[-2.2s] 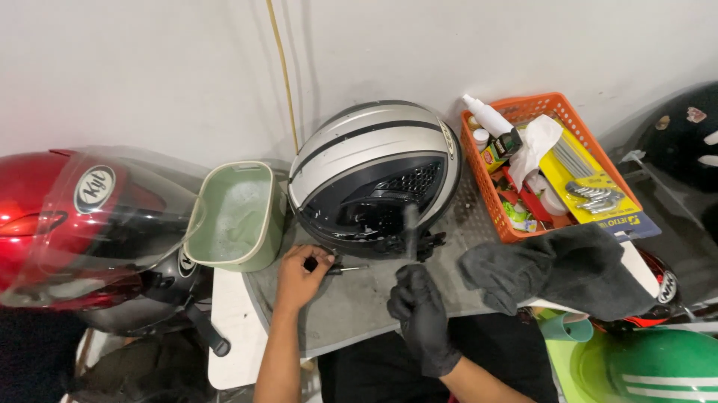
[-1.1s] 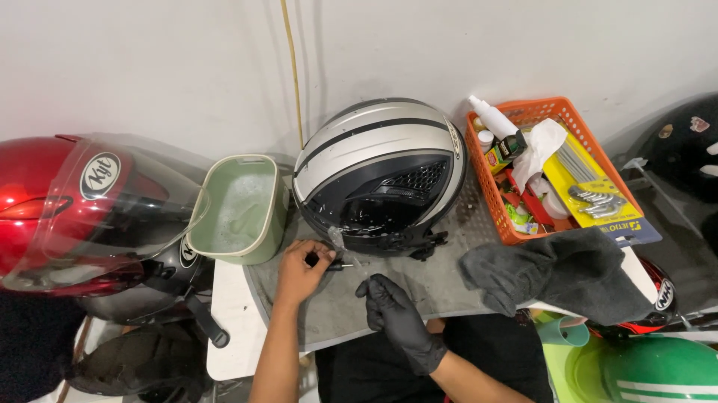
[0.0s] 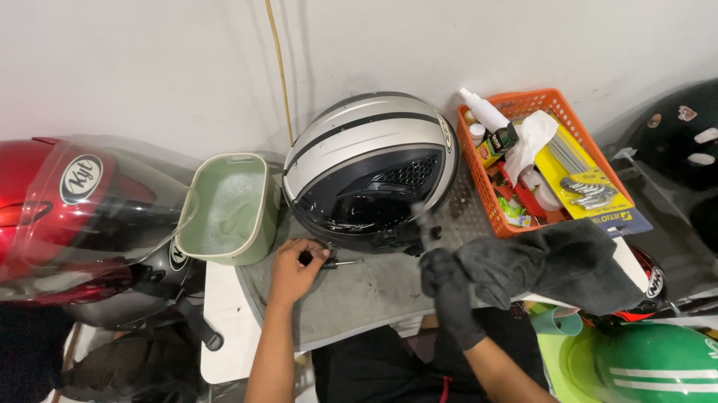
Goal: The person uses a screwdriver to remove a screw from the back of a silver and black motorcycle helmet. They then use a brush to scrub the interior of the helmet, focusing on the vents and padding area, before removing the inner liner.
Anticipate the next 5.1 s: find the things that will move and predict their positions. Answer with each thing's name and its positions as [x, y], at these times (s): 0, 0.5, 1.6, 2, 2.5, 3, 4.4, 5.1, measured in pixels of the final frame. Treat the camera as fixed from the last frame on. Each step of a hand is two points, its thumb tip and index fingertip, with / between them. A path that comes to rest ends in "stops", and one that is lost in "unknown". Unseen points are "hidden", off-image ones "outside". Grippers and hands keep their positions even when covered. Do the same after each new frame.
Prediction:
toothbrush: [425, 233] [448, 217] [450, 215] [426, 240] [389, 238] [374, 230] [324, 250] [331, 231]
right hand: [438, 255]/[424, 267] [456, 236]/[438, 254] [468, 227]/[446, 241] [438, 264]/[425, 279] [405, 266]/[388, 275] [390, 258]/[370, 267] [351, 272]/[338, 284] [351, 261]/[335, 267]

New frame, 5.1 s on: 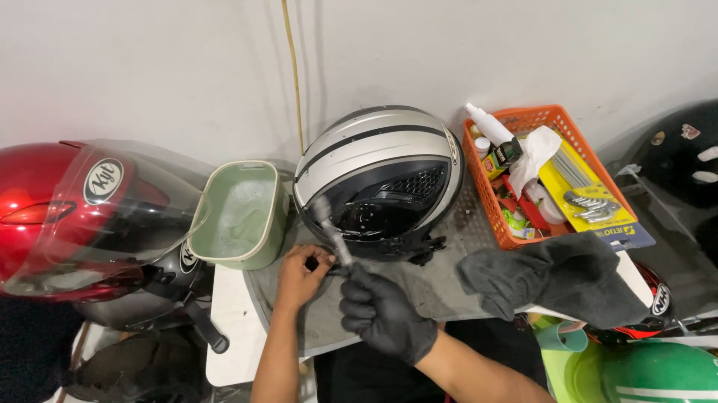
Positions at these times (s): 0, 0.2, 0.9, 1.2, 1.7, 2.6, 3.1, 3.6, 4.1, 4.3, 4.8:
toothbrush: [338, 238] [339, 229] [326, 246] [323, 245] [324, 251] [271, 261] [234, 224] [280, 246] [421, 194] [351, 232] [408, 207]
right hand: [357, 268]/[341, 273] [361, 258]/[345, 264] [346, 264]/[335, 275] [345, 268]/[330, 279] [349, 272]/[334, 282] [309, 279]/[304, 266] [267, 237]/[261, 236] [299, 271]/[291, 254] [434, 236]/[434, 228] [370, 260]/[369, 253] [431, 236]/[428, 227]

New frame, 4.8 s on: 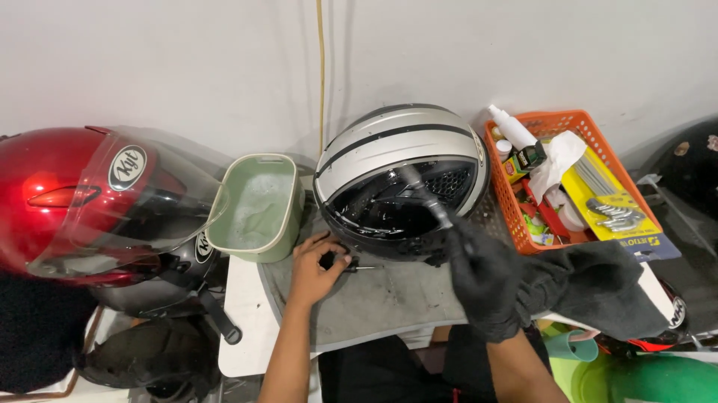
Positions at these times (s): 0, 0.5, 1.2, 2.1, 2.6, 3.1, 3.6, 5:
toothbrush: [432, 203] [425, 210] [368, 235] [444, 197] [480, 196] [491, 198] [476, 221] [420, 215]
right hand: [455, 233]/[452, 224] [449, 240]/[454, 232] [392, 259]/[386, 243] [458, 226]/[461, 218] [489, 221]/[488, 213] [506, 227]/[507, 220] [493, 254]/[488, 248] [442, 244]/[441, 236]

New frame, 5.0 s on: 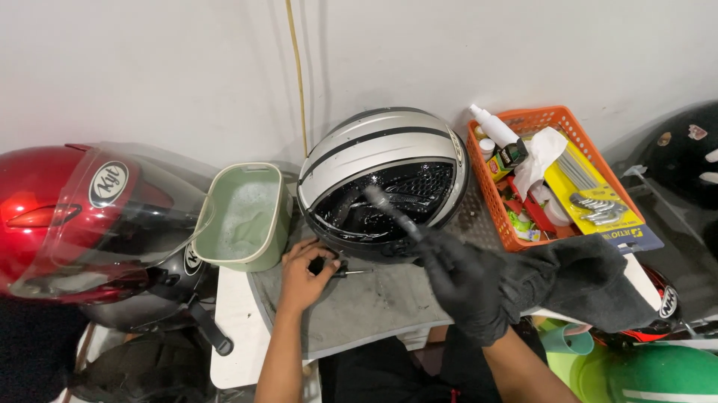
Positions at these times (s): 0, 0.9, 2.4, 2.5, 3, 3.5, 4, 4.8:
toothbrush: [401, 218] [346, 207] [376, 241] [374, 227] [345, 227] [378, 206] [401, 203] [417, 201]
right hand: [423, 245]/[422, 238] [371, 230]/[364, 224] [398, 252]/[395, 249] [403, 244]/[396, 237] [372, 244]/[364, 235] [400, 231]/[395, 221] [426, 230]/[426, 221] [438, 222]/[442, 224]

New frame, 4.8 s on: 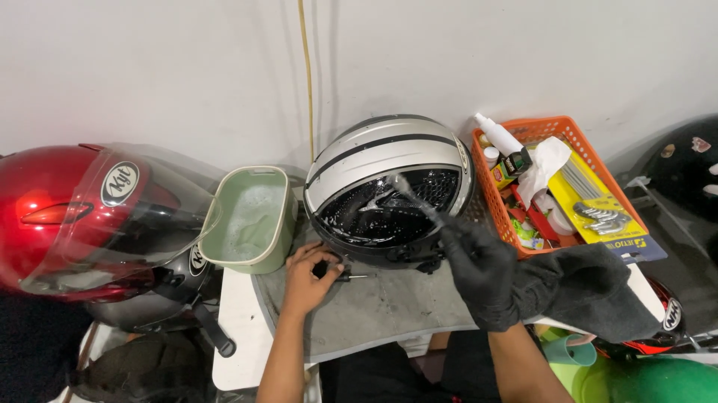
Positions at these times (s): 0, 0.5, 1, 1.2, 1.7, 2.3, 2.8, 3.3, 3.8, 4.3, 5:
toothbrush: [424, 207] [417, 214] [461, 207] [481, 204] [456, 248] [467, 239] [443, 252] [438, 256] [455, 252] [459, 249] [474, 230]
right hand: [444, 229]/[448, 230] [437, 234]/[438, 231] [473, 224]/[476, 216] [495, 223]/[496, 212] [468, 253]/[470, 245] [477, 247]/[474, 242] [465, 257]/[462, 252] [460, 258]/[464, 255] [480, 255]/[483, 254] [480, 250]/[482, 250] [487, 244]/[488, 245]

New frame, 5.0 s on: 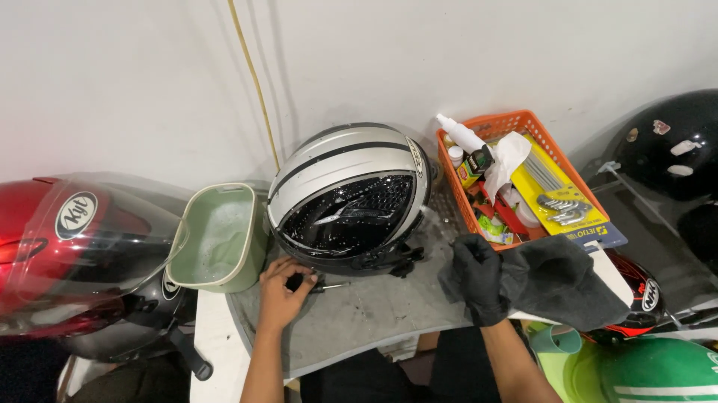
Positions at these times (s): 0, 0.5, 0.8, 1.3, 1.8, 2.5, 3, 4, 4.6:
toothbrush: [444, 229] [430, 247] [442, 228] [421, 247] [427, 243] [446, 138] [466, 181] [406, 263] [428, 243]
left hand: [313, 273]/[311, 274] [316, 277]/[313, 275] [315, 277]/[312, 274] [314, 274]/[311, 272] [312, 277]/[302, 258] [312, 277]/[300, 252] [311, 274]/[293, 244] [314, 275]/[304, 250] [313, 274]/[303, 250]
right hand: [457, 242]/[458, 243] [447, 253]/[448, 254] [457, 245]/[455, 241] [437, 247]/[441, 243] [438, 248]/[441, 248] [427, 141]/[415, 147] [425, 177]/[411, 167] [421, 266]/[427, 277] [439, 256]/[436, 265]

